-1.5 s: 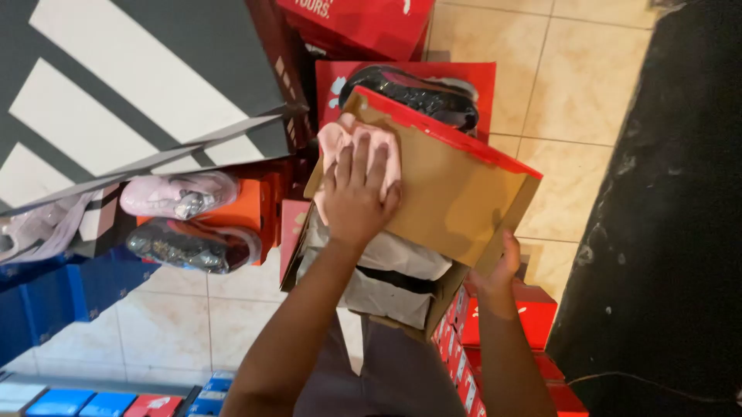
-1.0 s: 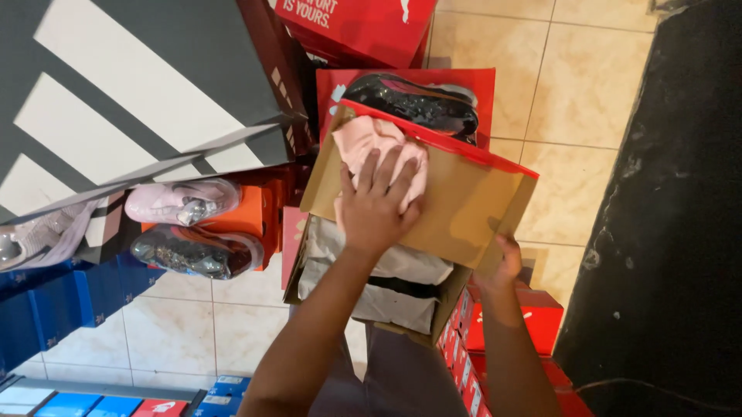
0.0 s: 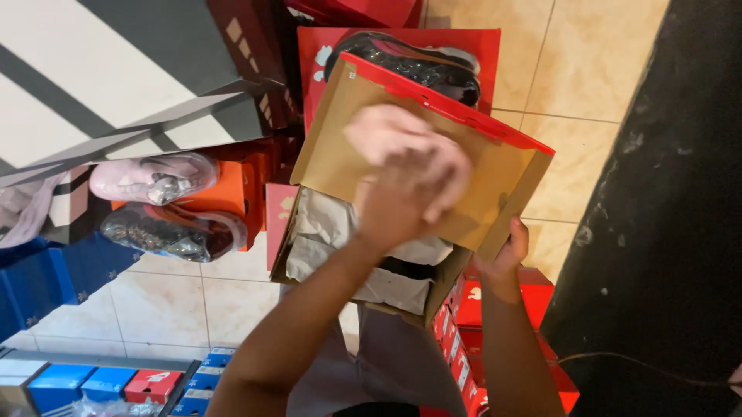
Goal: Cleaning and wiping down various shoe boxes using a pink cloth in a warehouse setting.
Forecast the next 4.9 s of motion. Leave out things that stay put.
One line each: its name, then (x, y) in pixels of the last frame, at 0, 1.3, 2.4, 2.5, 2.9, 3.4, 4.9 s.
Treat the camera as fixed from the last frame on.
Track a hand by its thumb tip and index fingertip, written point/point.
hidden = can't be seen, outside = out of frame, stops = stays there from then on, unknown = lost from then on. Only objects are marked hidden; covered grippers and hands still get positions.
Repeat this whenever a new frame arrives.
pink cloth: (408, 151) (465, 183) (250, 283) (247, 283) (375, 398) (492, 380) (456, 356)
red Puma shoe box: (400, 208) (395, 217) (346, 235) (342, 235) (464, 338) (569, 349) (542, 313)
left hand: (441, 204)/(448, 173) (487, 222)/(508, 203) (266, 245)/(263, 244) (266, 244)/(263, 234) (395, 363)/(389, 343) (504, 346)/(491, 359) (460, 327)/(461, 324)
right hand: (517, 218)/(506, 188) (519, 239)/(502, 202) (394, 267)/(421, 249) (392, 274)/(420, 254) (526, 366)/(541, 339) (610, 361)/(614, 352) (572, 336)/(585, 337)

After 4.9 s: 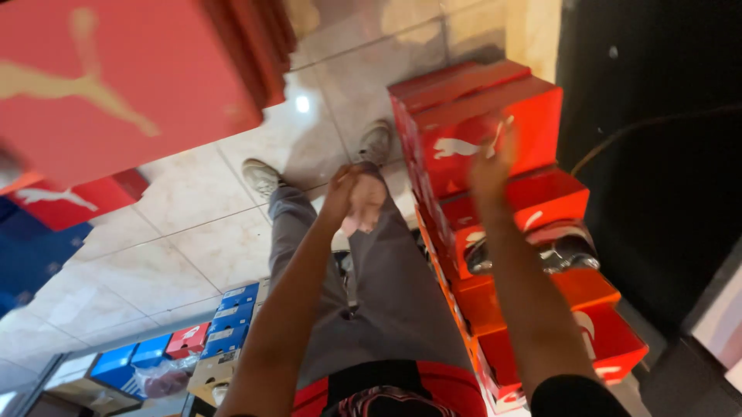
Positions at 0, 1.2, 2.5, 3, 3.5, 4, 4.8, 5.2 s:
pink cloth: (364, 205) (99, 265) (128, 176) (70, 247) (77, 334) (142, 296) outside outside
red Puma shoe box: (72, 199) (72, 199) (57, 184) outside outside outside (24, 101) outside
left hand: (357, 170)/(362, 167) (106, 280)/(112, 270) (47, 190)/(30, 187) outside outside outside outside outside
right hand: (485, 127)/(501, 121) (76, 253)/(85, 254) (118, 171)/(120, 166) (48, 240)/(63, 234) (26, 324)/(33, 281) (69, 275)/(81, 215) outside outside

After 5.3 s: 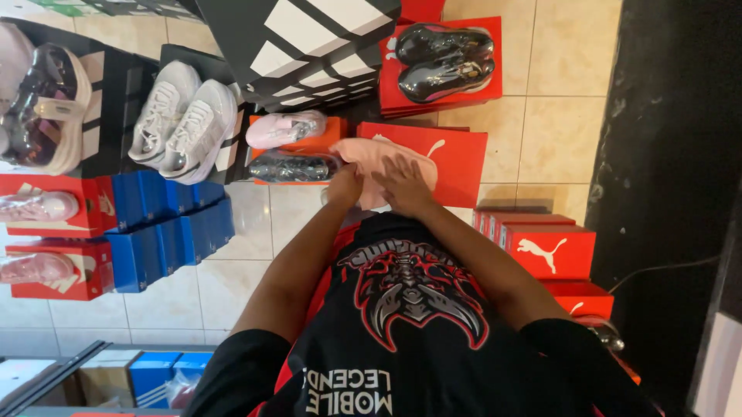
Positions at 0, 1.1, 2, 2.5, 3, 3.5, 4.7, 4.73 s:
pink cloth: (385, 169) (385, 154) (444, 158) (456, 155) (463, 165) (471, 169) (463, 151) (453, 154)
left hand: (362, 176)/(359, 171) (347, 178)/(349, 171) (354, 179)/(355, 173) (350, 182)/(353, 175) (342, 179)/(348, 174) (345, 183)/(351, 175) (366, 186)/(364, 176) (366, 186)/(363, 176)
right hand: (387, 194)/(377, 174) (368, 172)/(366, 144) (422, 161)/(443, 135) (432, 159)/(458, 134) (434, 173)/(464, 152) (439, 172)/(473, 155) (434, 153)/(454, 126) (425, 153)/(440, 126)

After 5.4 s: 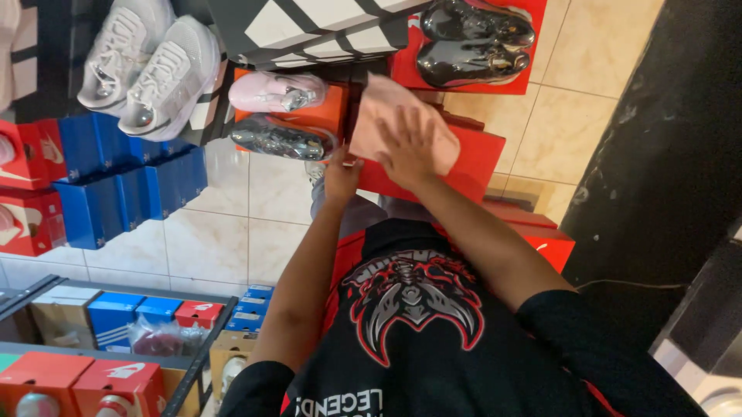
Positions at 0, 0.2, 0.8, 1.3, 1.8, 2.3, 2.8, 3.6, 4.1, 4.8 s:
pink cloth: (400, 127) (414, 146) (456, 173) (424, 158) (431, 143) (453, 150) (491, 118) (487, 174) (432, 95) (365, 76)
red Puma shoe box: (429, 160) (421, 154) (453, 168) (453, 164) (447, 159) (431, 154) (427, 153) (432, 150) (432, 146) (424, 153)
left hand: (363, 159)/(352, 146) (357, 162)/(347, 142) (340, 157)/(347, 149) (347, 158)/(356, 153) (359, 159)/(366, 152) (401, 140)/(394, 113) (399, 133)/(394, 111) (402, 129)/(396, 108) stops
right hand: (376, 156)/(378, 120) (391, 179)/(391, 149) (418, 183)/(441, 161) (394, 173)/(408, 147) (403, 156)/(418, 129) (425, 164)/(442, 139) (476, 137)/(492, 133) (475, 186)/(476, 182) (405, 97)/(406, 94) (370, 88)/(370, 91)

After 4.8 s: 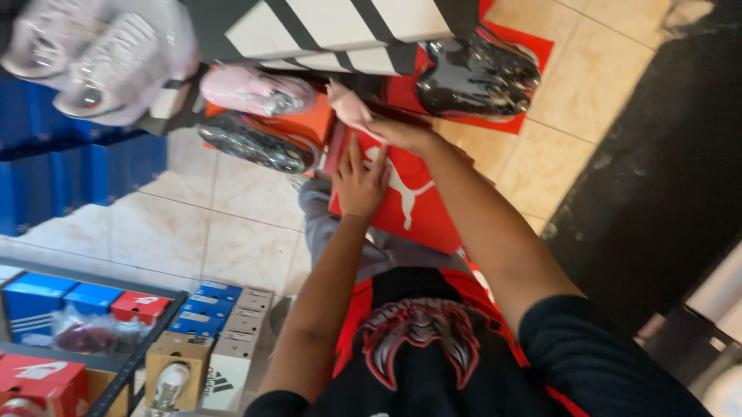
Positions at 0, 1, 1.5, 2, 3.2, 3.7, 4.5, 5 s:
pink cloth: (351, 108) (431, 146) (475, 164) (473, 190) (501, 196) (479, 227) (482, 191) (418, 160)
red Puma shoe box: (408, 195) (403, 192) (411, 193) (433, 195) (435, 178) (443, 185) (438, 179) (455, 188)
left hand: (390, 164)/(386, 144) (383, 161)/(381, 140) (388, 161)/(384, 141) (358, 160)/(363, 133) (413, 154)/(412, 125) (420, 151)/(419, 126) (397, 157)/(395, 127) (424, 193)/(433, 168)
right hand: (356, 124)/(356, 122) (434, 145)/(420, 135) (452, 173)/(457, 158) (436, 205)/(453, 185) (466, 186)/(501, 179) (470, 232)/(489, 211) (421, 194)/(451, 177) (479, 179)/(502, 163)

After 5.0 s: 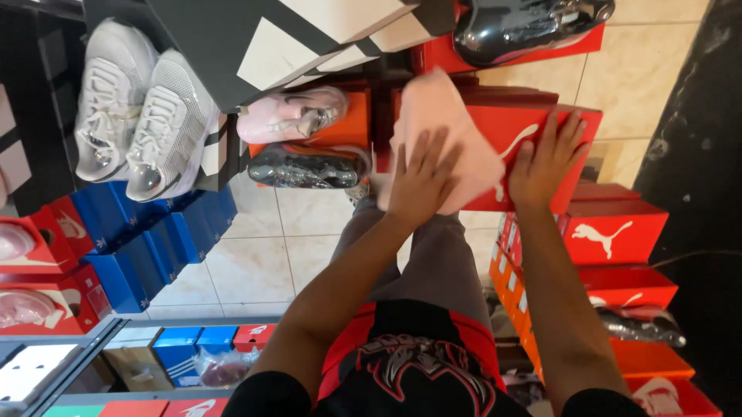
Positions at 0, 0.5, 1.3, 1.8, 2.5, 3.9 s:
pink cloth: (441, 139) (417, 178) (416, 126) (408, 138) (397, 216) (462, 226)
red Puma shoe box: (496, 156) (488, 149) (485, 159) (497, 153) (436, 161) (438, 147)
left hand: (458, 173)/(462, 143) (424, 181)/(397, 145) (436, 104)/(397, 85) (417, 124)/(386, 111) (421, 212)/(435, 204) (478, 214)/(457, 212)
right hand: (523, 138)/(550, 108) (497, 131)/(540, 99) (497, 140)/(525, 107) (495, 137)/(528, 105) (462, 136)/(467, 110) (463, 118)/(491, 112)

